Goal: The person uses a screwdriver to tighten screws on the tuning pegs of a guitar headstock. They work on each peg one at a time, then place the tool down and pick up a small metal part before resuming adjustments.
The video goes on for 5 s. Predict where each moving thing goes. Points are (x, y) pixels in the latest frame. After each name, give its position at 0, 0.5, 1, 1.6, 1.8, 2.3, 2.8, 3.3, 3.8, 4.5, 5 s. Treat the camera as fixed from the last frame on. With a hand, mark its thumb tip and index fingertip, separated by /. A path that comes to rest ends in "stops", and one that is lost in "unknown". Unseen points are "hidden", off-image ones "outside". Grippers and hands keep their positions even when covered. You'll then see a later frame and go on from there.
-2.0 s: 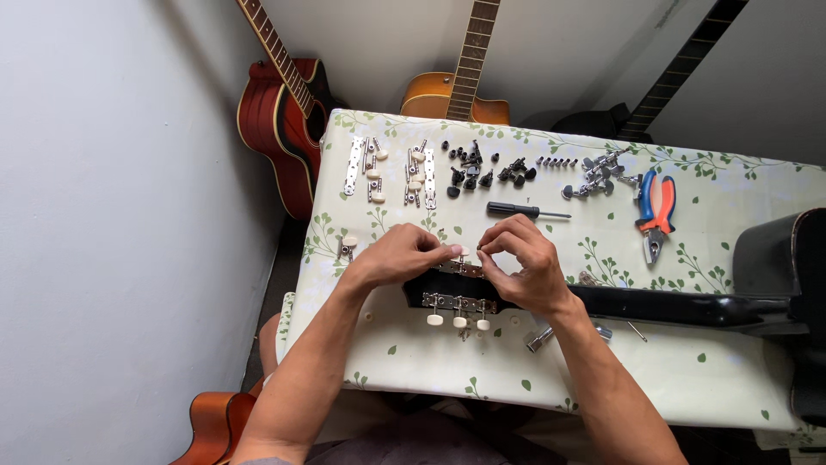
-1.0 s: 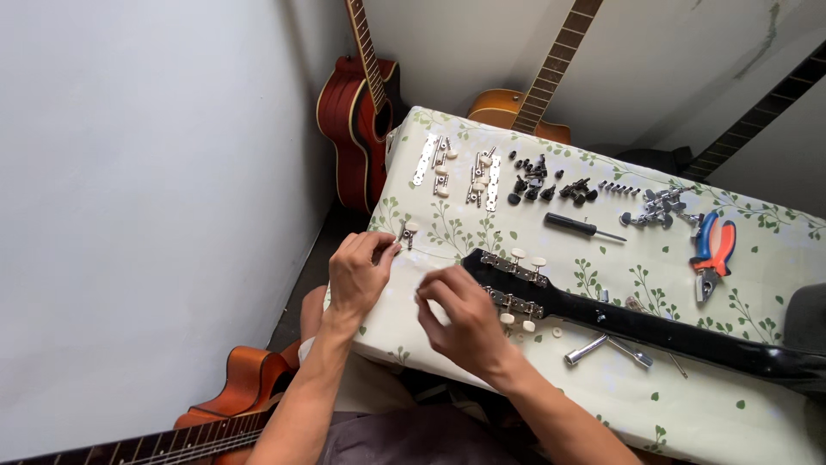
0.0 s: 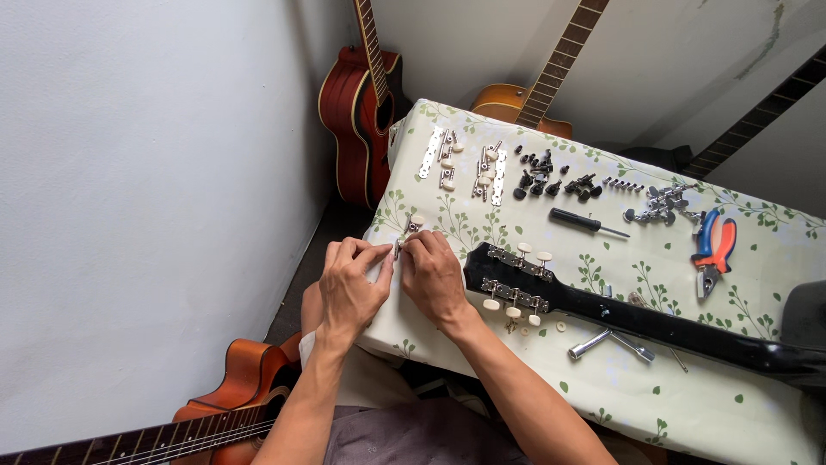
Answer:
black acoustic guitar: (723, 346) (723, 346) (723, 346) (723, 346) (723, 346) (723, 346) (764, 345) (780, 347) (737, 343) (725, 344) (722, 343)
cream-knobbed tuning peg: (524, 252) (524, 252) (523, 252) hidden hidden hidden hidden hidden (416, 256) (409, 244) (409, 244)
left hand: (388, 257)/(389, 250) (390, 255)/(390, 246) (459, 296)/(464, 291) (459, 300)/(456, 313) (458, 299)/(456, 310) (474, 289)/(469, 267) (486, 264)/(486, 247) (540, 261)/(532, 259) (418, 266)/(412, 271) (411, 264)/(396, 256) (404, 259)/(393, 260)
right hand: (408, 251)/(406, 254) (405, 273)/(400, 270) (522, 244)/(522, 245) (523, 248)/(536, 261) (525, 242)/(532, 260) (548, 263)/(561, 234) (588, 309)/(601, 229) (600, 305)/(615, 223) (580, 312)/(586, 236) (565, 316)/(568, 246) (566, 315)/(572, 248)

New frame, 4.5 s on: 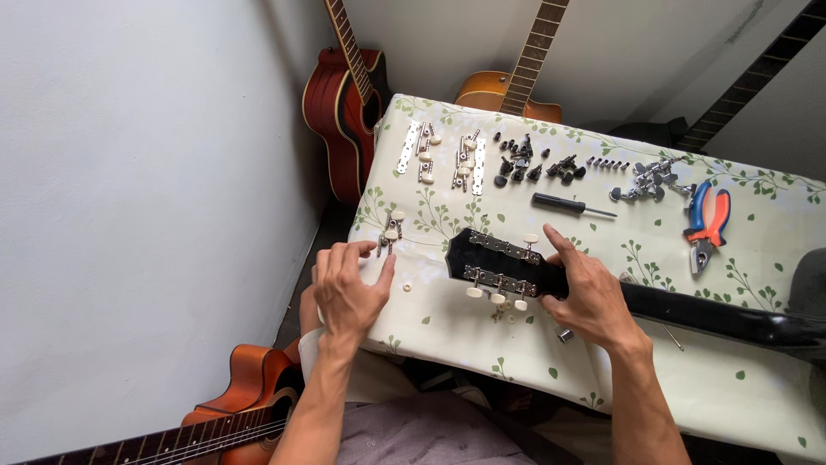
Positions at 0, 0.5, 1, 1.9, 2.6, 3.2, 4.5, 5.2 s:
black acoustic guitar: (720, 318) (717, 317) (741, 321) stops
black-handled screwdriver: (570, 207) (570, 207) (570, 207) (590, 216) (581, 231) (574, 241) (575, 239) (564, 243)
left hand: (390, 258)/(375, 252) (381, 254)/(371, 255) (479, 238)/(478, 232) (524, 244)/(544, 237) (522, 236)/(543, 234) (521, 243)/(534, 242) (522, 234)/(540, 238) (525, 236)/(536, 243)
right hand: (550, 300)/(547, 229) (551, 299)/(551, 231) (571, 255)/(572, 223) (591, 223)/(628, 169) (582, 237)/(614, 202) (574, 245)/(600, 220) (580, 242)/(604, 225) (611, 215)/(585, 255)

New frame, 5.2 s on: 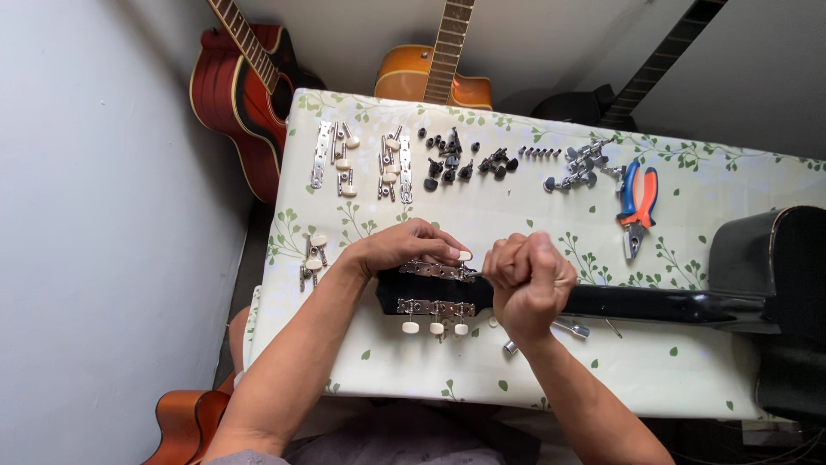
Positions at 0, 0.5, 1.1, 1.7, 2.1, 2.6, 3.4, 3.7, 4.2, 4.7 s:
black-handled screwdriver: (497, 270) (494, 268) (514, 263) (506, 273) (499, 276) (501, 274) (513, 273) (508, 268) stops
left hand: (457, 255)/(470, 257) (454, 254)/(469, 253) (454, 273)/(470, 247) (460, 286)/(473, 255) (458, 275)/(485, 258) (448, 283)/(481, 275) (469, 289)/(473, 274) (465, 285)/(473, 265) stops
right hand: (542, 237)/(519, 282) (543, 233)/(525, 276) (540, 244)/(527, 255) (524, 271)/(527, 261) (503, 279)/(511, 269) (511, 277)/(525, 263) (524, 269)/(530, 263) stops

